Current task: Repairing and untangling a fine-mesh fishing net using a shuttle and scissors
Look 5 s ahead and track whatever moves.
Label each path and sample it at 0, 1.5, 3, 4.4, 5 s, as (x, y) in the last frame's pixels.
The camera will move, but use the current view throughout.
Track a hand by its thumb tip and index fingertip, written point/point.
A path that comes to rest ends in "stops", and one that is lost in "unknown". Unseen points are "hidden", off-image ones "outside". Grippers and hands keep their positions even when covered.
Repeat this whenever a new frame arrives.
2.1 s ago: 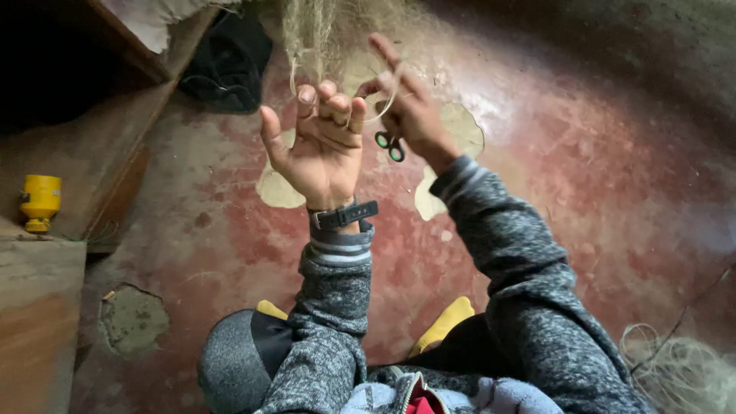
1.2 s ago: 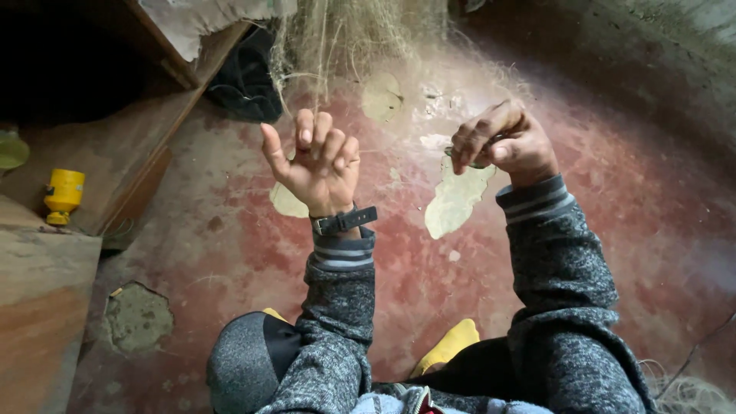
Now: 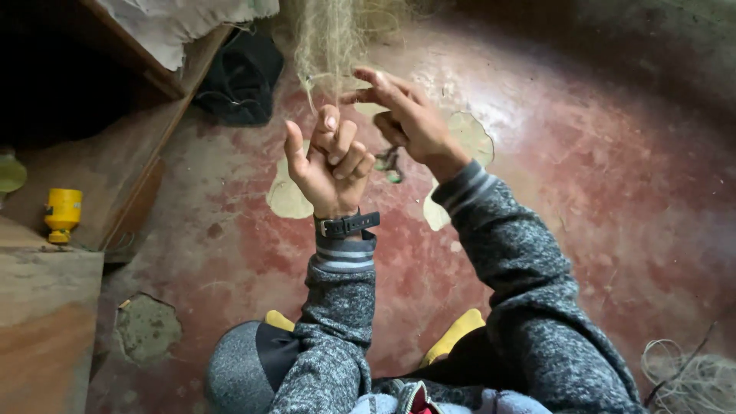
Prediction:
small black-handled scissors: (391, 163) (378, 174) stops
pale fine-mesh fishing net: (339, 34) (325, 37) (335, 23) (358, 8) outside
left hand: (292, 125)/(330, 131) (278, 116)/(300, 127) (300, 125)/(331, 136) (293, 117)/(308, 136) (316, 116)/(330, 134)
right hand: (377, 80)/(351, 71) (405, 99)/(405, 99) outside (436, 68)/(430, 67) (443, 69)/(438, 64)

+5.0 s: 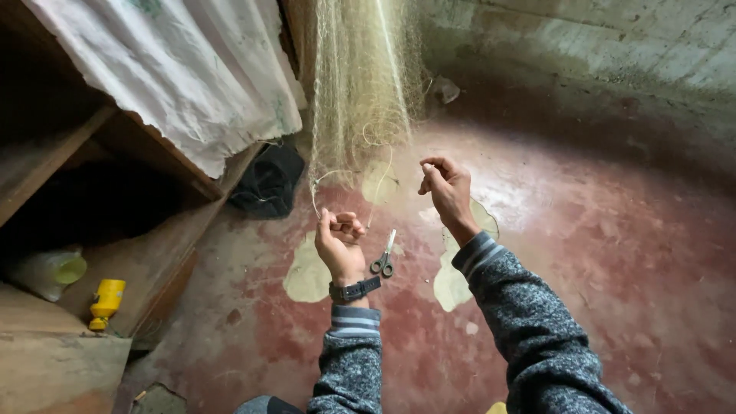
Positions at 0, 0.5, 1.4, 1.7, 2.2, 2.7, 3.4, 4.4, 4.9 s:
pale fine-mesh fishing net: (362, 80) (356, 88) (353, 93) (356, 98) (356, 96) (351, 107) (346, 114) (354, 117) (352, 116)
left hand: (324, 209)/(336, 222) (285, 214)/(304, 212) (286, 216)/(303, 213) (323, 215)/(347, 202) (345, 173)/(375, 161) (301, 195)/(318, 195) (317, 201)/(334, 213) (291, 207)/(311, 219) (287, 208)/(306, 217)
right hand: (425, 166)/(421, 162) (417, 163)/(421, 158) (416, 157)/(421, 154) (407, 158)/(417, 143) (397, 165)/(390, 179) (435, 152)/(431, 164) (372, 158)/(365, 147) (417, 149)/(417, 151) (427, 146)/(426, 148)

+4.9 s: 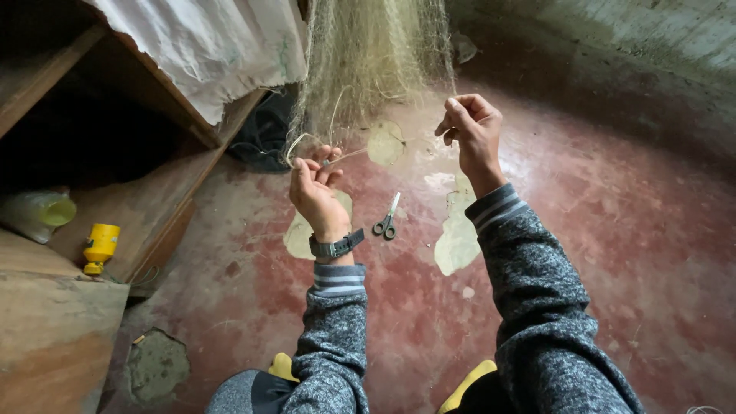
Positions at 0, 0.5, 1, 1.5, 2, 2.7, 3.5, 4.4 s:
left hand: (296, 159)/(316, 170) (295, 158)/(315, 164) (326, 157)/(346, 156) (351, 153)/(307, 131) (355, 144)/(410, 142) (306, 153)/(318, 165) (304, 153)/(319, 169) (304, 155)/(315, 176)
right hand: (450, 102)/(448, 105) (454, 98)/(454, 98) (445, 99)/(441, 100) (426, 108)/(417, 110) (435, 106)/(426, 111) (455, 110)/(446, 117) (464, 107)/(455, 116) (458, 108)/(451, 116)

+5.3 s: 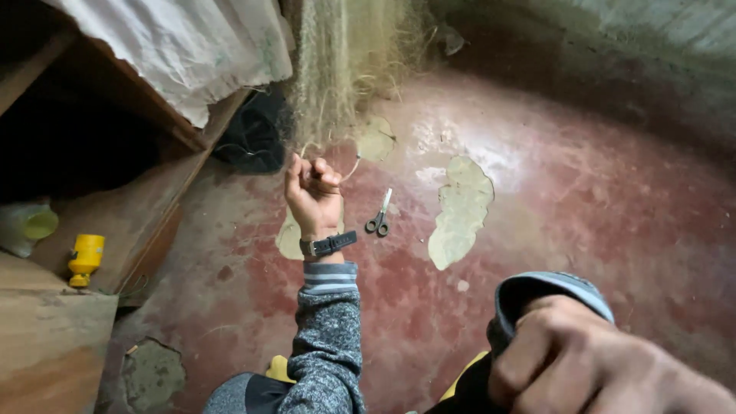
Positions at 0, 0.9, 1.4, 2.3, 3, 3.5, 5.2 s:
pale fine-mesh fishing net: (351, 63) (357, 68) (351, 73) (335, 87) (340, 83) (339, 81) (328, 90)
left hand: (296, 158)/(305, 182) (297, 158)/(311, 180) (306, 157)/(321, 156) (289, 165)/(291, 157) (306, 158)/(316, 143) (291, 142)/(299, 148) unknown
right hand: (595, 402)/(619, 392) outside/(655, 397) (377, 105)/(377, 90) (389, 112)/(393, 118) (388, 117)/(390, 119) (397, 115)/(403, 104) (421, 66)/(404, 68)

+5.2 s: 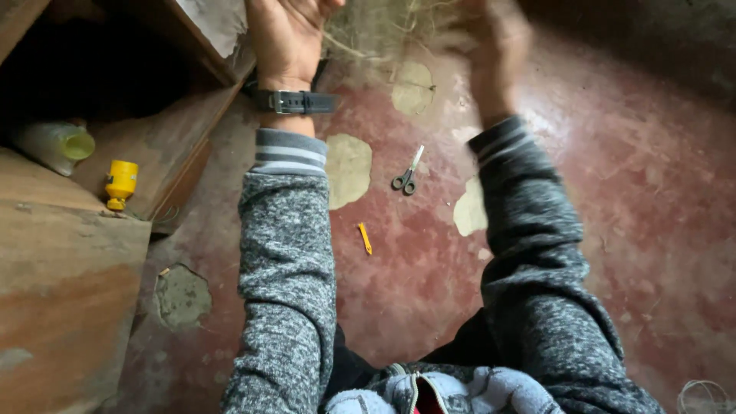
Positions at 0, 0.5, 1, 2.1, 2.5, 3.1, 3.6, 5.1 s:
pale fine-mesh fishing net: (374, 25) (357, 19) (337, 11) outside (206, 6) outside outside outside
orange netting shuttle: (365, 238) (365, 238) (347, 232) hidden hidden hidden outside outside
right hand: (489, 3)/(467, 3) (394, 200)/(394, 198) (363, 244)/(361, 233) unknown

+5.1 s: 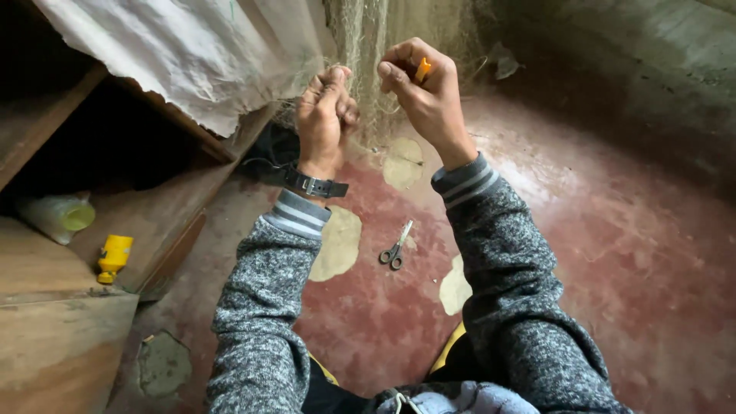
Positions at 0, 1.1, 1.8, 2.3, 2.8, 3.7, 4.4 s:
pale fine-mesh fishing net: (377, 52) (377, 46) (386, 18) (400, 6) (411, 12) (398, 25) (396, 41)
orange netting shuttle: (422, 71) (435, 68) (381, 110) (397, 120) (412, 120) hidden hidden
left hand: (336, 71)/(347, 76) (282, 52)/(289, 72) (268, 54)/(273, 49) (386, 146)/(386, 136) (357, 78)/(390, 67) (312, 39)/(318, 45) (348, 56)/(361, 56)
right hand: (380, 63)/(384, 71) (394, 68)/(399, 45) (363, 83)/(368, 91) (377, 85)/(384, 89) (397, 83)/(395, 76) (384, 104)/(391, 97) (391, 109)/(405, 121)

